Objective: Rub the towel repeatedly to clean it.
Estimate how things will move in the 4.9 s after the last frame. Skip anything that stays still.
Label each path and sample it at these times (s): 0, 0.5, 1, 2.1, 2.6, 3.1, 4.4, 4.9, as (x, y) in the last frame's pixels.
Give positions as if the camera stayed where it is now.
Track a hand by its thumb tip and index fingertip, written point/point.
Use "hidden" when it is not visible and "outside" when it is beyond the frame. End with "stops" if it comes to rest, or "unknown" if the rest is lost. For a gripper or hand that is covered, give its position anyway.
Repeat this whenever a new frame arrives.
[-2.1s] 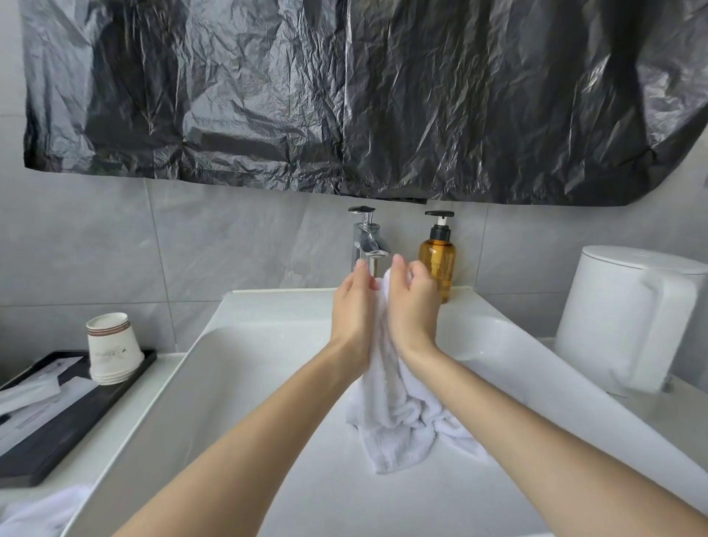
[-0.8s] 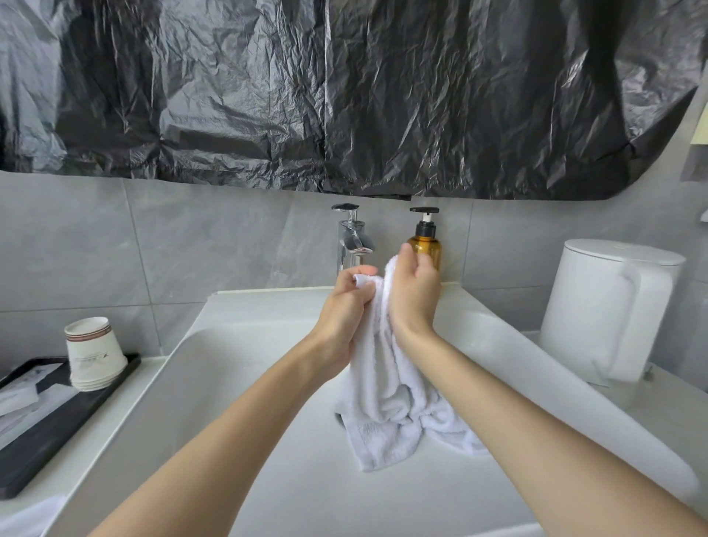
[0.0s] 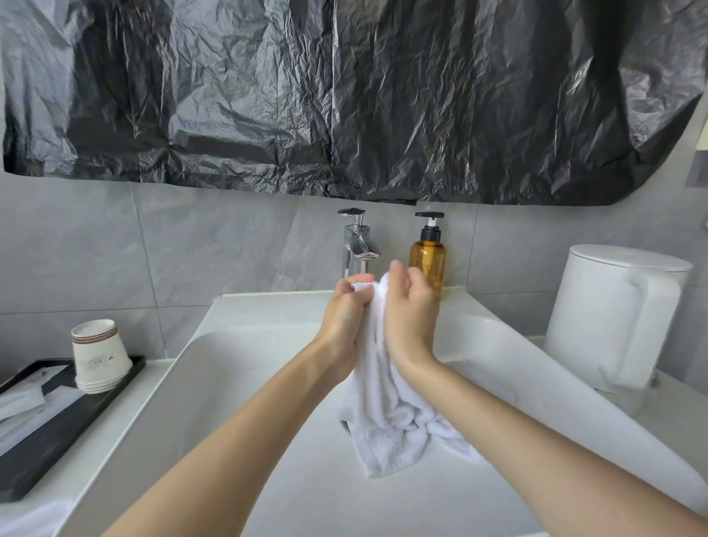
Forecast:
white towel: (387, 401) (387, 400) (388, 401) (386, 405) (383, 407) (402, 380) (389, 412) (389, 409)
left hand: (375, 291)/(377, 283) (374, 291)/(377, 282) (371, 291)/(377, 286) (372, 291)/(387, 294) (370, 290)/(382, 293) (372, 282)/(374, 296) (366, 285)/(380, 304) (370, 288)/(381, 306)
right hand: (396, 262)/(391, 290) (394, 262)/(390, 289) (388, 261)/(380, 291) (373, 272)/(376, 302) (374, 273)/(375, 301) (436, 242)/(442, 267) (369, 268)/(384, 302) (369, 268)/(384, 309)

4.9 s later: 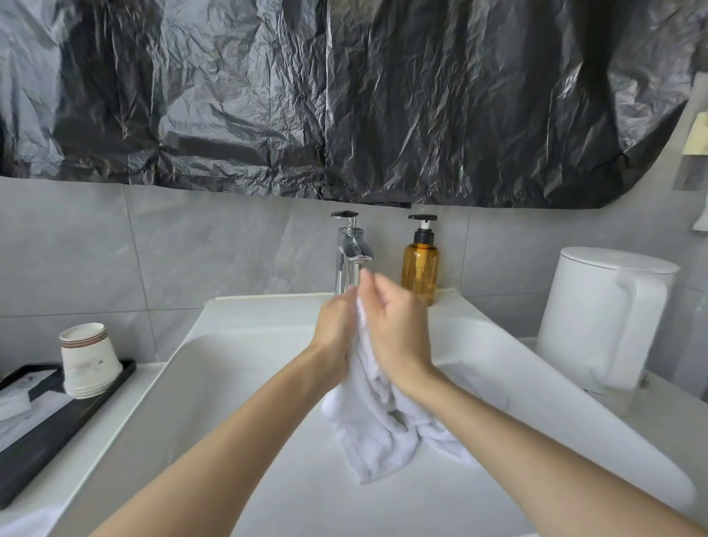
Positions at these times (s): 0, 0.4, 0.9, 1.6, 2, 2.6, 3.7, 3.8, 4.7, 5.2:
white towel: (382, 412) (388, 400) (385, 401) (384, 412) (386, 401) (384, 405) (380, 402) (376, 415) (379, 418) (387, 394)
left hand: (363, 290)/(374, 308) (368, 296)/(389, 311) (359, 291)/(383, 311) (350, 278)/(373, 296) (358, 291)/(385, 309) (358, 291)/(384, 308) (365, 304)/(382, 318) (360, 302)/(369, 316) (361, 298)/(370, 314) (357, 273)/(376, 289)
right hand: (361, 270)/(377, 311) (395, 254)/(398, 293) (376, 260)/(385, 298) (370, 273)/(378, 311) (386, 256)/(385, 293) (390, 259)/(389, 297) (389, 256)/(389, 295) (359, 280)/(365, 317) (360, 275)/(372, 311) (373, 257)/(396, 298)

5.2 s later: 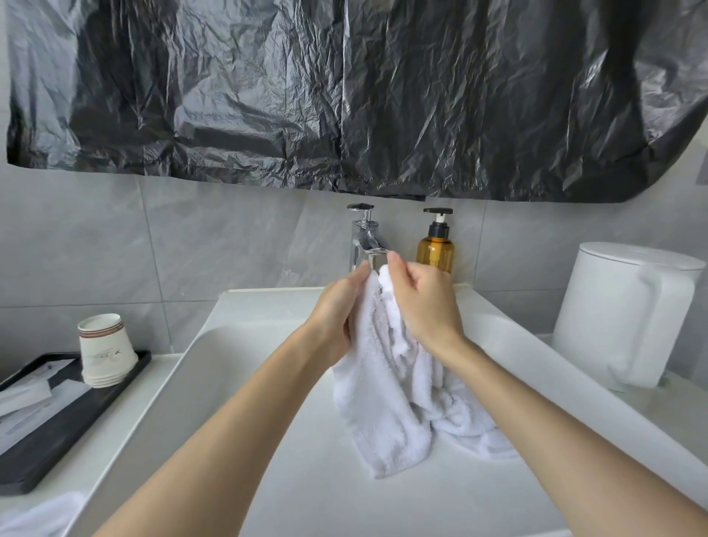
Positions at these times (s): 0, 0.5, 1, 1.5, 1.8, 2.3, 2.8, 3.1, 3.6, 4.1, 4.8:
white towel: (404, 387) (407, 379) (435, 360) (411, 356) (408, 359) (407, 387) (406, 394) (406, 397) (403, 394) (401, 390) (401, 403)
left hand: (373, 266)/(392, 283) (372, 271)/(380, 273) (424, 375)/(400, 346) (313, 273)/(295, 263) (302, 281)/(296, 303) (368, 283)/(380, 303) (378, 266)/(384, 292) (366, 270)/(387, 291) (372, 274)/(391, 297) (362, 283)/(386, 299) (358, 283)/(379, 302)
right hand: (391, 250)/(414, 292) (370, 286)/(351, 308) (448, 216)/(436, 226) (419, 275)/(429, 296) (427, 285)/(426, 300) (390, 255)/(399, 293) (406, 258)/(407, 290) (399, 266)/(402, 296) (404, 256)/(407, 287) (391, 259)/(400, 289) (386, 272)/(391, 302)

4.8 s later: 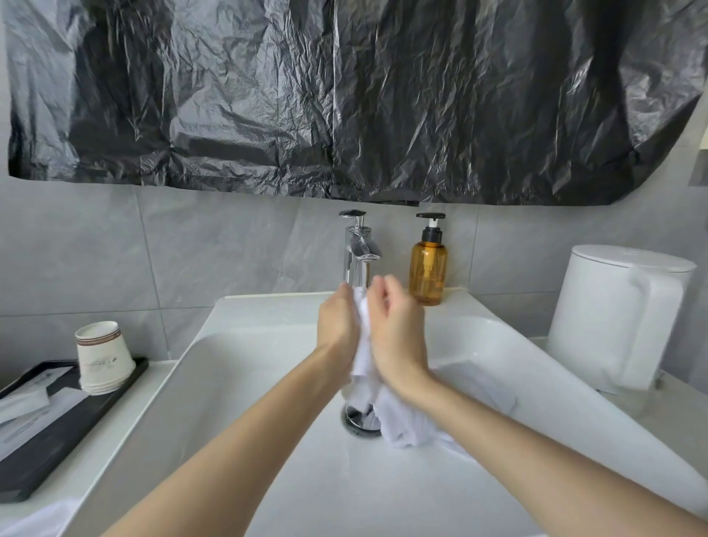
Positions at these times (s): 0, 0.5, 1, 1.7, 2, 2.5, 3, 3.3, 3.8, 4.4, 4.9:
white towel: (393, 407) (392, 400) (403, 389) (389, 402) (390, 396) (388, 410) (403, 390) (395, 391) (386, 409) (384, 409) (400, 393)
left hand: (350, 288)/(371, 307) (366, 296)/(384, 311) (376, 292)/(388, 303) (354, 291)/(367, 304) (349, 283)/(365, 299) (353, 283)/(368, 300) (382, 298)/(401, 314) (365, 302)/(380, 313) (357, 287)/(371, 304) (363, 288)/(365, 304) (372, 292)/(381, 298)
right hand: (377, 278)/(381, 308) (393, 270)/(394, 301) (404, 265)/(404, 294) (374, 275)/(382, 310) (376, 266)/(380, 300) (378, 282)/(380, 315) (416, 262)/(407, 288) (393, 263)/(392, 293) (376, 280)/(379, 314) (378, 284)/(382, 317) (403, 265)/(400, 293)

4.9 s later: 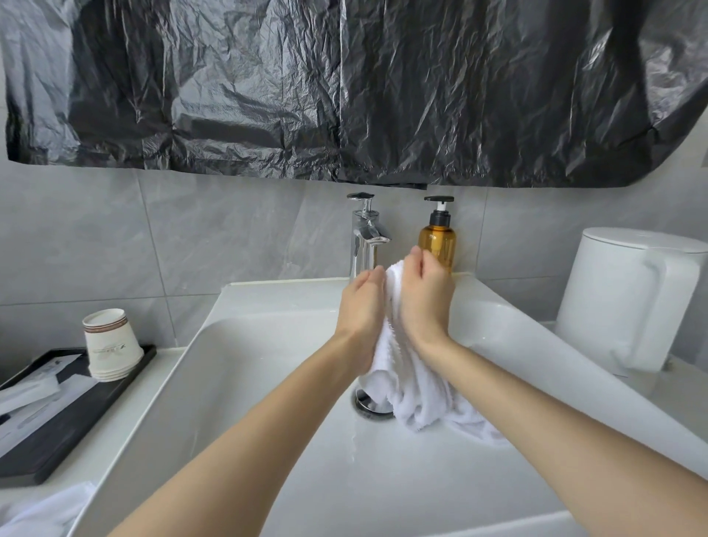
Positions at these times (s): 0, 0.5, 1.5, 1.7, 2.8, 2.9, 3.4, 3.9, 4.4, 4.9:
white towel: (412, 376) (405, 378) (414, 352) (415, 347) (415, 335) (412, 336) (391, 369) (385, 376) (389, 378) (393, 371)
left hand: (382, 276)/(392, 282) (367, 274)/(385, 284) (392, 260)/(402, 272) (388, 268)/(386, 287) (360, 292)/(354, 298) (353, 288)/(343, 304) (348, 274)/(364, 292) (355, 260)/(357, 282) (355, 257)/(357, 280) (362, 265)/(368, 281)
right hand: (414, 248)/(412, 276) (395, 247)/(400, 278) (404, 210)/(414, 252) (418, 211)/(417, 250) (481, 228)/(475, 229) (476, 242)/(468, 241) (374, 274)/(380, 295) (374, 283)/(380, 302) (377, 280)/(379, 296) (388, 268)/(380, 282)

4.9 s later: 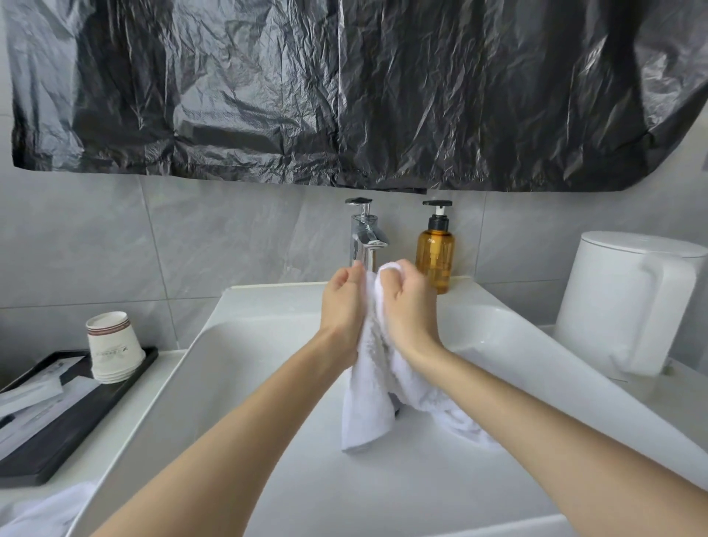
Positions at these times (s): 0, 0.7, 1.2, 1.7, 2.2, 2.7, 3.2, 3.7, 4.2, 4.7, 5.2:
white towel: (389, 374) (392, 368) (389, 369) (388, 370) (386, 375) (386, 382) (387, 376) (413, 350) (440, 353) (427, 351) (384, 376)
left hand: (360, 268)/(366, 285) (360, 275)/(377, 287) (364, 277)/(380, 290) (363, 280)/(378, 293) (363, 281)/(375, 294) (367, 286)/(378, 298) (365, 272)/(387, 291) (375, 286)/(362, 290) (419, 408)/(404, 377) (365, 288)/(361, 299) (341, 258)/(356, 281)
right hand: (385, 272)/(377, 286) (385, 267)/(381, 280) (386, 269)/(386, 284) (379, 273)/(372, 286) (375, 278)/(377, 294) (373, 285)/(375, 301) (385, 276)/(387, 293) (474, 230)/(473, 243) (505, 234)/(494, 235) (465, 233)/(450, 248) (361, 285)/(374, 306)

